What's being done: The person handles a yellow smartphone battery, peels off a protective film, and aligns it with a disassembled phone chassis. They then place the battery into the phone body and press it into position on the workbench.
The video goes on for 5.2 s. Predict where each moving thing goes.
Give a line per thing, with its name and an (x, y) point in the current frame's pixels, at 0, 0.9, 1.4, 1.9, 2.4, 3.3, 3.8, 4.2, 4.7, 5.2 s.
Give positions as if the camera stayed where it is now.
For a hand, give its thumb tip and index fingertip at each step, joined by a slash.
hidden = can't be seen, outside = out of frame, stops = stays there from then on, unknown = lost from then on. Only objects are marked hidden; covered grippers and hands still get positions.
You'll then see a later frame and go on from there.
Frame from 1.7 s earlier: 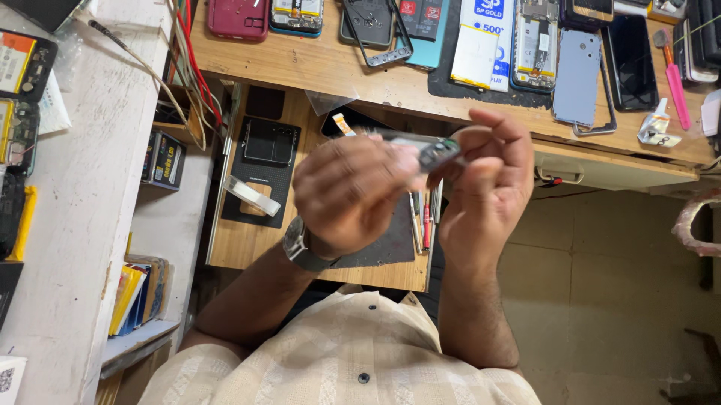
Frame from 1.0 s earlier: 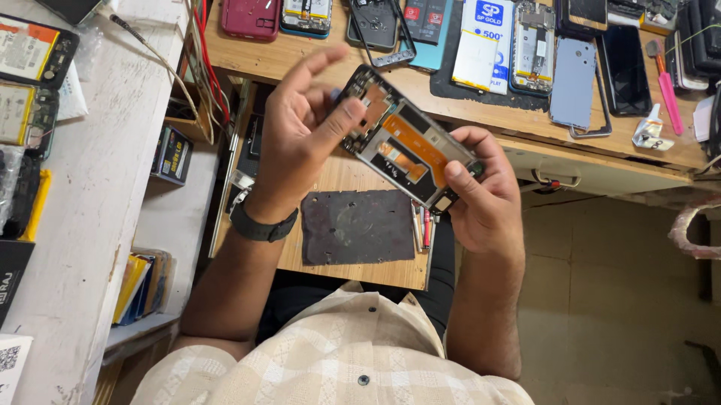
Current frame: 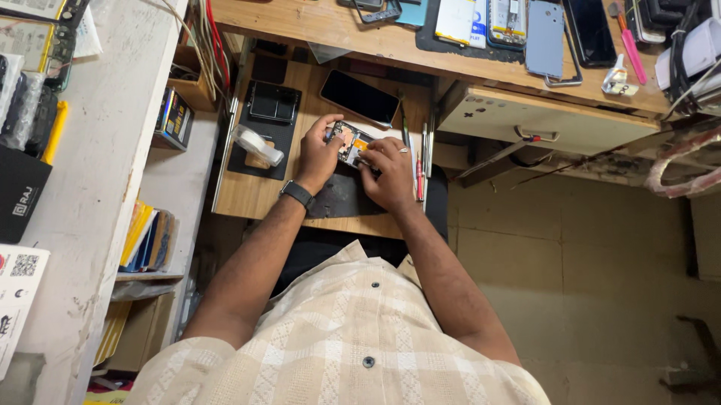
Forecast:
disassembled phone chassis: (356, 147) (372, 140) (370, 128) (373, 128) (375, 131) (368, 144) (365, 148) (367, 140) (374, 137) (373, 138)
left hand: (343, 134)/(344, 116) (348, 126)/(348, 116) (348, 121)/(351, 107) (349, 125)/(353, 109) (350, 132)/(354, 110) (345, 116)/(344, 121) (333, 125)/(331, 127) (340, 110)/(340, 111) (352, 127)/(352, 122) (351, 136)/(352, 134)
right hand: (363, 166)/(362, 156) (373, 150)/(366, 144) (370, 141)/(364, 136) (370, 141)/(365, 136) (370, 142)/(365, 136) (372, 149)/(367, 142) (369, 142)/(374, 123) (368, 139)/(385, 121) (370, 147)/(366, 139) (372, 149)/(365, 142)

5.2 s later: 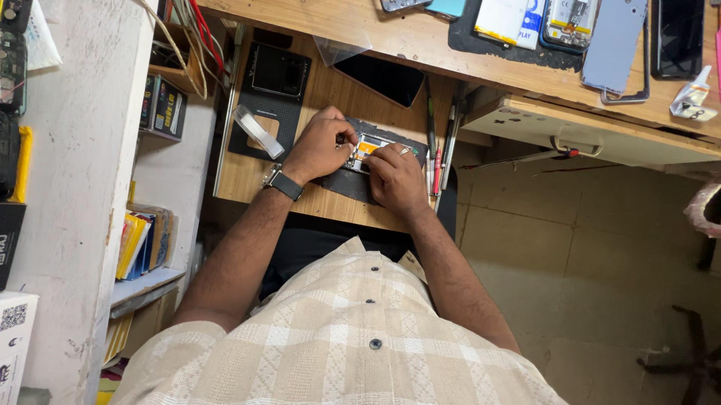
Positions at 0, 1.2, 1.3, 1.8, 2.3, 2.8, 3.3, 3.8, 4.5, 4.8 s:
yellow-edged white phone battery: (500, 16) (500, 16) (500, 16) (500, 16) (500, 16) (500, 16) (500, 16) (498, 9) (418, 120) (386, 128)
left hand: (352, 148)/(352, 147) (350, 149)/(353, 144) (351, 150)/(352, 144) (349, 149)/(352, 142) (351, 149)/(352, 142) (351, 148)/(352, 139) (351, 150)/(354, 141) (349, 149)/(349, 144) (393, 104)/(400, 90) (368, 114)/(373, 97)
right hand: (373, 168)/(367, 161) (378, 174)/(357, 159) (377, 174)/(357, 159) (377, 174)/(357, 157) (374, 173)/(355, 156) (372, 175)/(355, 155) (370, 175)/(356, 155) (472, 12)/outside (399, 149)/(443, 93) (394, 165)/(406, 114)

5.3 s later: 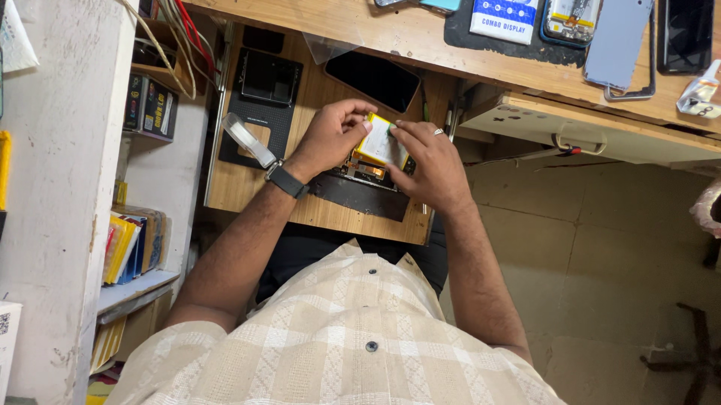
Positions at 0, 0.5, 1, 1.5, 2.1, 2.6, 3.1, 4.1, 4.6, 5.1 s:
yellow-edged white phone battery: (383, 142) (414, 150) (410, 163) (389, 168) (378, 167) (375, 165) (374, 164) stops
left hand: (371, 127)/(374, 111) (368, 181)/(367, 168) (371, 176)/(370, 168) (362, 170)/(358, 166) (351, 180)/(359, 143) (353, 181)/(359, 141) (352, 179)/(356, 129) stops
right hand: (392, 169)/(394, 131) (420, 176)/(424, 141) (419, 185)/(415, 158) (400, 191)/(393, 166) (388, 190)/(380, 164) (382, 190)/(374, 164) (380, 178)/(374, 165) (375, 175)/(353, 146) (375, 179)/(357, 150) (362, 170)/(351, 147)

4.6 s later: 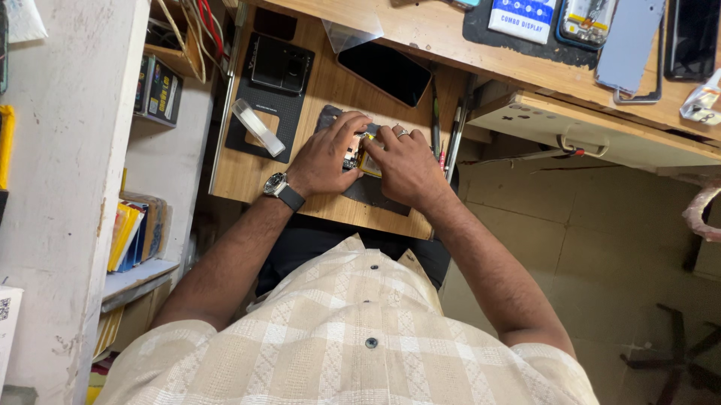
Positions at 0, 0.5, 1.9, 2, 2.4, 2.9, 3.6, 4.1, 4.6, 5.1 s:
disassembled phone chassis: (377, 156) (375, 156) (374, 173) (375, 174) (372, 173) (385, 173) stops
yellow-edged white phone battery: (382, 159) (381, 158) (378, 179) (381, 180) (393, 176) stops
dark grey phone midframe with camera cover: (639, 57) (639, 57) (639, 57) (639, 57) (639, 57) (639, 57) (642, 63) (720, 55) (439, 102) (409, 121)
left hand: (357, 170)/(366, 119) (357, 171)/(365, 118) (348, 132)/(357, 128) (349, 132)/(358, 128) (346, 125)/(357, 124) (353, 124)/(359, 124) (359, 127)/(363, 124) (362, 125)/(365, 124) (356, 120)/(367, 112) (360, 102)/(380, 90)
right hand: (384, 173)/(367, 143) (371, 163)/(361, 139) (366, 151)/(360, 150) (365, 151)/(360, 150) (388, 146)/(382, 133) (575, 79)/(585, 76) (635, 88)/(652, 89) (683, 106)/(682, 103) (480, 130)/(476, 122) (460, 138)/(450, 130)

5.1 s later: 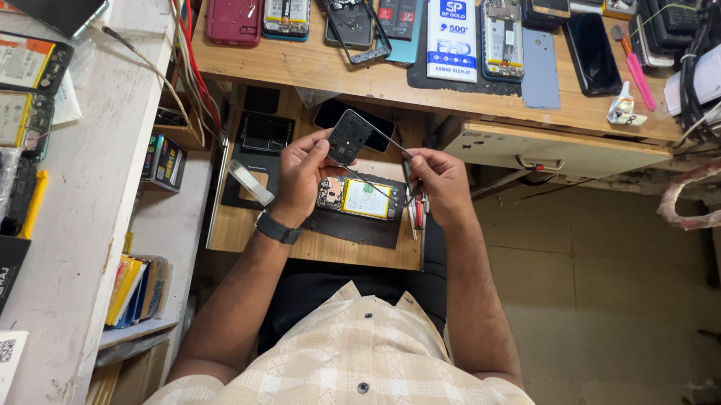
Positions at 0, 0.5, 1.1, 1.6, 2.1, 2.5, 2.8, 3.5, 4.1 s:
dark grey phone midframe with camera cover: (371, 152) (372, 155) (368, 157) (375, 162) (368, 166) (381, 163) (389, 156) (376, 160) (380, 157)
left hand: (323, 140)/(341, 130) (321, 146)/(337, 135) (313, 146)/(330, 134) (325, 162)/(339, 137) (322, 165)/(332, 144) (337, 185)/(338, 168) (353, 228)/(338, 199) (362, 241)/(338, 200) (362, 239)/(338, 201)
right hand: (417, 159)/(408, 155) (428, 154)/(415, 153) (429, 164)/(426, 157) (424, 160)/(424, 162) (409, 172)/(422, 148) (383, 198)/(405, 146) (388, 192)/(409, 147) (371, 195)/(388, 157) (375, 191)/(390, 155)

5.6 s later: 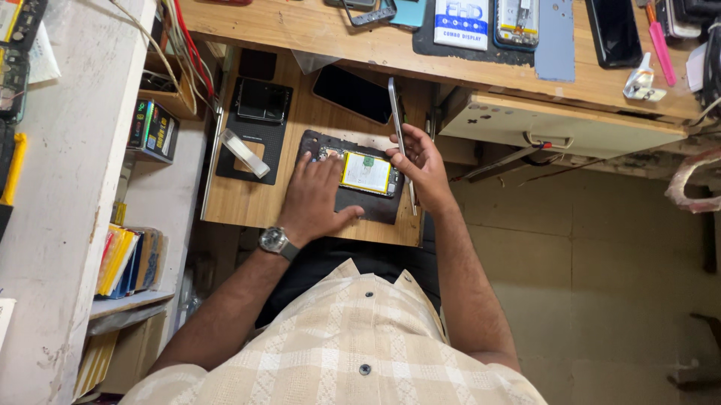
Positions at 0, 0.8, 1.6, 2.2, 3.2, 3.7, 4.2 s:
dark grey phone midframe with camera cover: (398, 120) (383, 127) (350, 160) stops
left hand: (365, 212)/(338, 157) (355, 208)/(336, 161) (298, 161)/(303, 151) (310, 172)/(315, 153) (322, 178)/(322, 151) (349, 179)/(345, 140) (329, 172)/(341, 135)
right hand: (396, 156)/(403, 127) (383, 163)/(395, 126) (370, 189)/(371, 141) (366, 189)/(364, 141) (364, 196)/(368, 150) (362, 194)/(367, 149) (366, 197)/(365, 145)

